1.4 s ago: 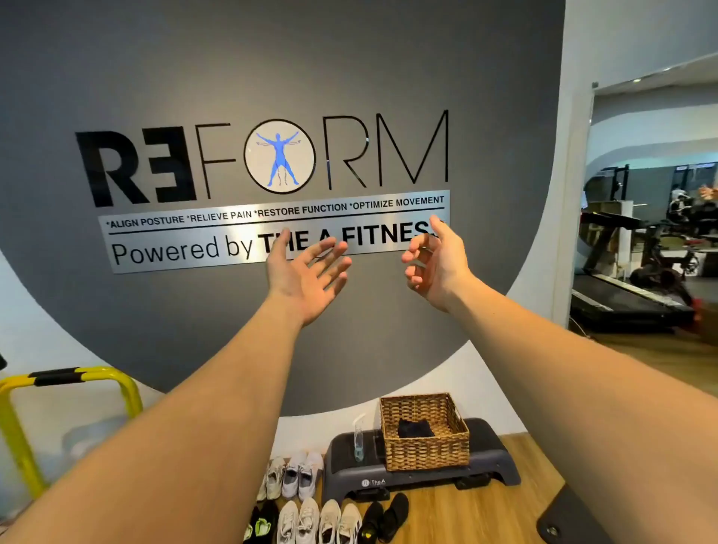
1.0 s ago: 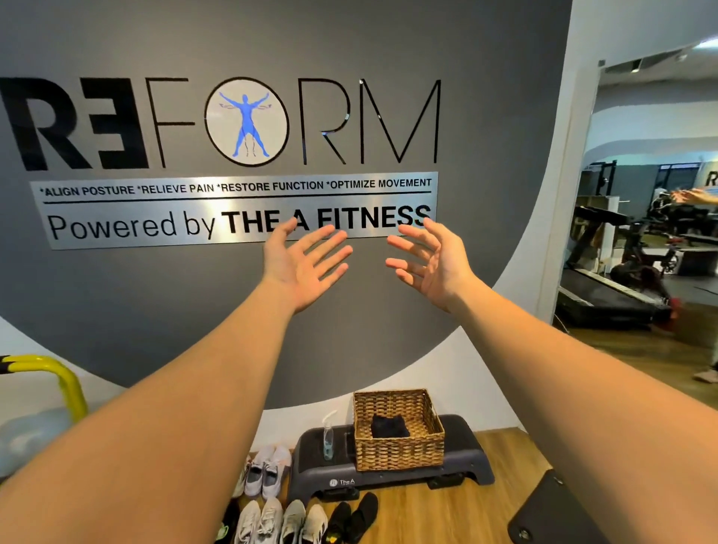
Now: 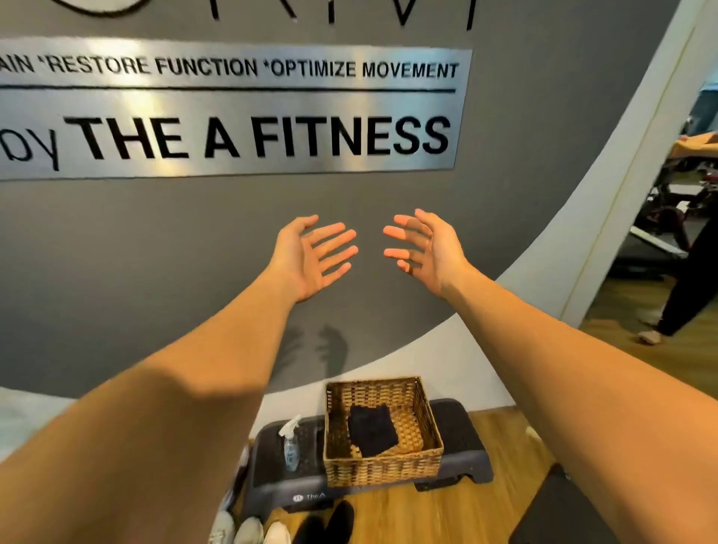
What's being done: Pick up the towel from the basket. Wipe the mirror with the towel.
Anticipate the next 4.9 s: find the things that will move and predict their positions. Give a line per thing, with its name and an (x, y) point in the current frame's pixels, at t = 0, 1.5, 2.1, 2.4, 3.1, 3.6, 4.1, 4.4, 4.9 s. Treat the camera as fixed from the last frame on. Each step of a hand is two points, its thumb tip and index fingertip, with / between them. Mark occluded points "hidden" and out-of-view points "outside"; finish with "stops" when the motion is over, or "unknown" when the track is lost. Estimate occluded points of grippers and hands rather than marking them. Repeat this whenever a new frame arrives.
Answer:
black folded towel: (371, 430) (372, 423) (374, 424) (376, 400) (417, 202) (554, 67) outside outside outside
left hand: (317, 220)/(342, 228) (356, 422)/(350, 430) (363, 419)/(357, 428) (359, 395)/(357, 401) (386, 191)/(384, 199) (497, 45)/(489, 54) outside/(709, 31) outside outside
right hand: (416, 215)/(394, 224) (382, 415)/(388, 415) (382, 419)/(384, 418) (386, 396)/(389, 395) (430, 196)/(429, 191) (572, 65)/(573, 55) outside outside outside

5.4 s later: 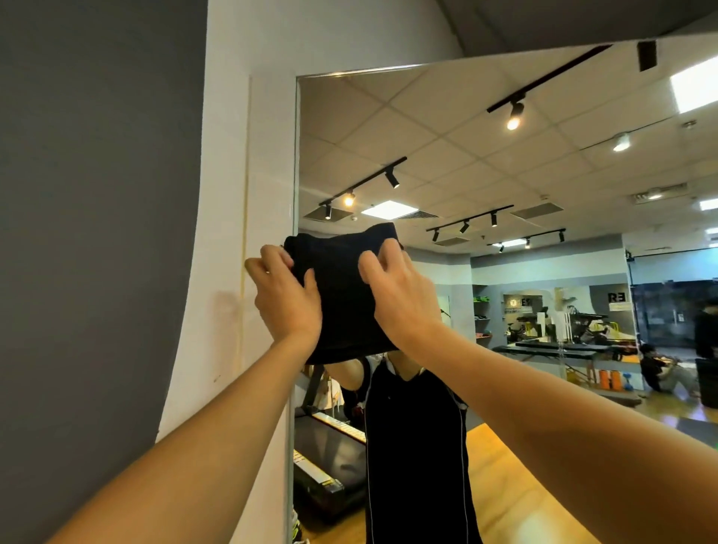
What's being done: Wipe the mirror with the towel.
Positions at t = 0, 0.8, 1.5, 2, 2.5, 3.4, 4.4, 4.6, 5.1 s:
black folded towel: (343, 292) (344, 289) (340, 176) (343, 124) (346, 119) (482, 104) (638, 87) (683, 85) outside
left hand: (308, 270)/(290, 262) (334, 304)/(321, 260) (330, 173)/(319, 130) (330, 117)/(320, 74) (338, 111)/(329, 71) (480, 96)/(468, 52) (646, 77)/(636, 30) (694, 76)/(684, 27) outside
right hand: (374, 303)/(366, 264) (340, 308)/(339, 257) (337, 175)/(334, 129) (336, 121)/(333, 77) (345, 114)/(344, 74) (492, 98)/(486, 58) (665, 82)/(653, 38) (710, 81)/(700, 36) outside

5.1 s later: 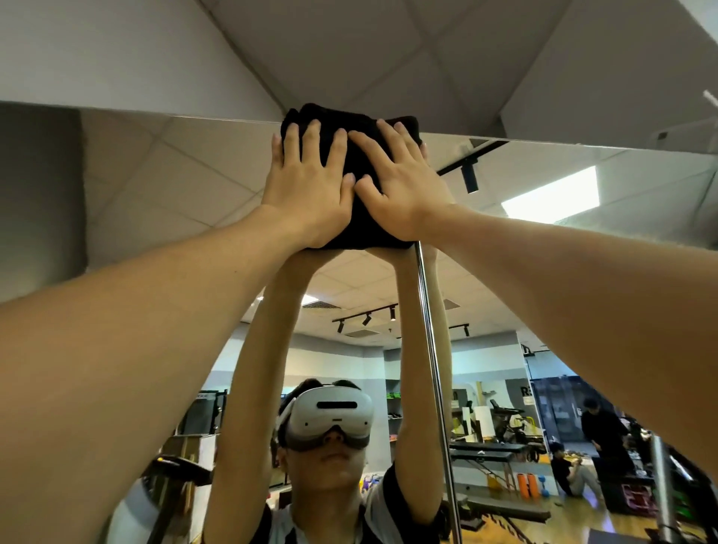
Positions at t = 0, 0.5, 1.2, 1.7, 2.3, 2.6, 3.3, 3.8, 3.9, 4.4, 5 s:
black folded towel: (351, 179) (350, 223) (263, 253) (105, 256) outside outside outside outside outside outside (138, 380)
left hand: (346, 172)/(334, 126) (340, 228)/(328, 176) (241, 265)/(235, 205) (74, 268)/(83, 206) outside outside outside outside outside outside (131, 415)/(115, 329)
right hand: (360, 176)/(357, 135) (359, 229)/(359, 179) (261, 264)/(270, 201) (91, 265)/(120, 199) outside outside outside outside outside outside (156, 413)/(165, 321)

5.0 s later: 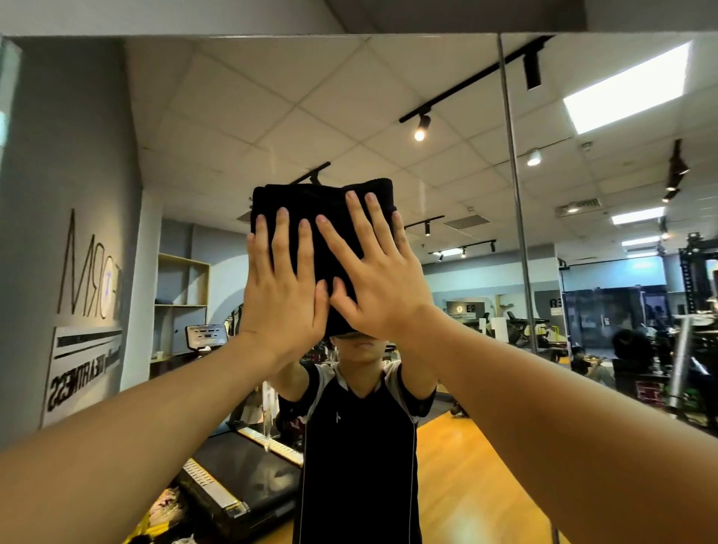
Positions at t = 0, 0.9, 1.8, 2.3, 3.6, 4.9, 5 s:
black folded towel: (324, 256) (459, 251) (489, 307) (421, 330) (5, 369) (173, 316) (169, 294)
left hand: (325, 277)/(301, 223) (457, 271)/(437, 215) (481, 338)/(460, 275) (404, 362)/(386, 296) outside (148, 350)/(141, 277) (154, 318)/(140, 248)
right hand: (340, 276)/(335, 216) (470, 271)/(469, 212) (491, 333)/(493, 270) (417, 358)/(420, 291) outside (159, 339)/(162, 276) (166, 308)/(164, 246)

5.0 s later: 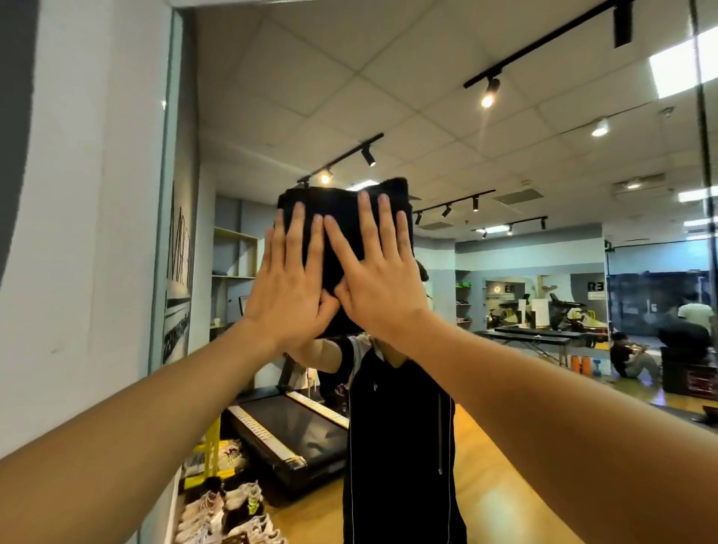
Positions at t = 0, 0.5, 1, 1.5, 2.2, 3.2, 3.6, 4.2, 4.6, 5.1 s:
black folded towel: (343, 257) (537, 198) (643, 235) (685, 320) (662, 382) (392, 383) (267, 383) (207, 387) (202, 448) (230, 459)
left hand: (333, 279)/(318, 213) (546, 222)/(526, 155) (647, 266)/(636, 197) (680, 355)/(673, 284) (626, 414)/(624, 349) (354, 417)/(355, 352) (238, 413)/(232, 353) (183, 420)/(175, 361) (186, 481)/(173, 416) (236, 498)/(211, 427)
right hand: (340, 270)/(340, 211) (538, 213)/(552, 153) (636, 252)/(660, 194) (690, 336)/(701, 278) (657, 404)/(653, 339) (370, 412)/(377, 346) (239, 416)/(249, 349) (178, 421)/(185, 354) (181, 480)/(186, 413) (236, 497)/(224, 428)

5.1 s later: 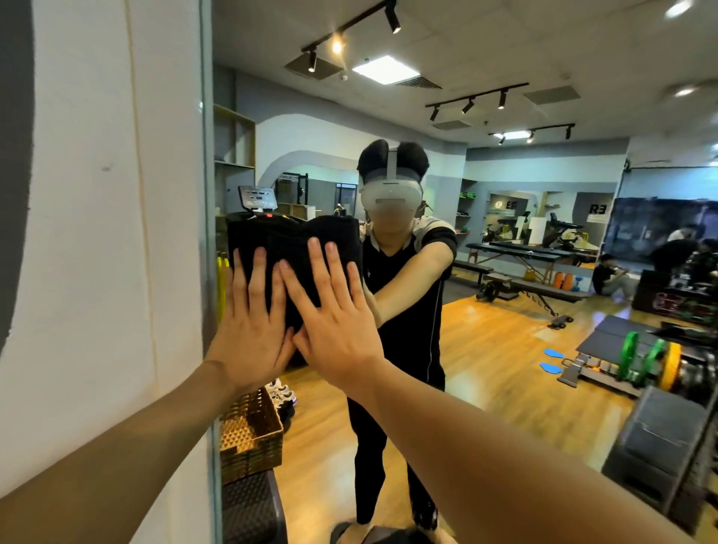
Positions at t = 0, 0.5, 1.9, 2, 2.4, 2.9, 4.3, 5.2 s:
black folded towel: (295, 289) (436, 307) (698, 231) (654, 221) (535, 250) (479, 372) (263, 401) (397, 463)
left hand: (300, 321)/(275, 261) (445, 337)/(424, 279) (664, 248)/(683, 182) (617, 243)/(638, 178) (507, 275)/(510, 218) (460, 404)/(454, 354) (228, 430)/(231, 388) (384, 510)/(380, 450)
right hand: (302, 320)/(291, 260) (451, 334)/(446, 279) (680, 257)/(710, 191) (632, 251)/(661, 183) (504, 276)/(528, 218) (456, 403)/(469, 356) (240, 434)/(243, 392) (403, 492)/(404, 458)

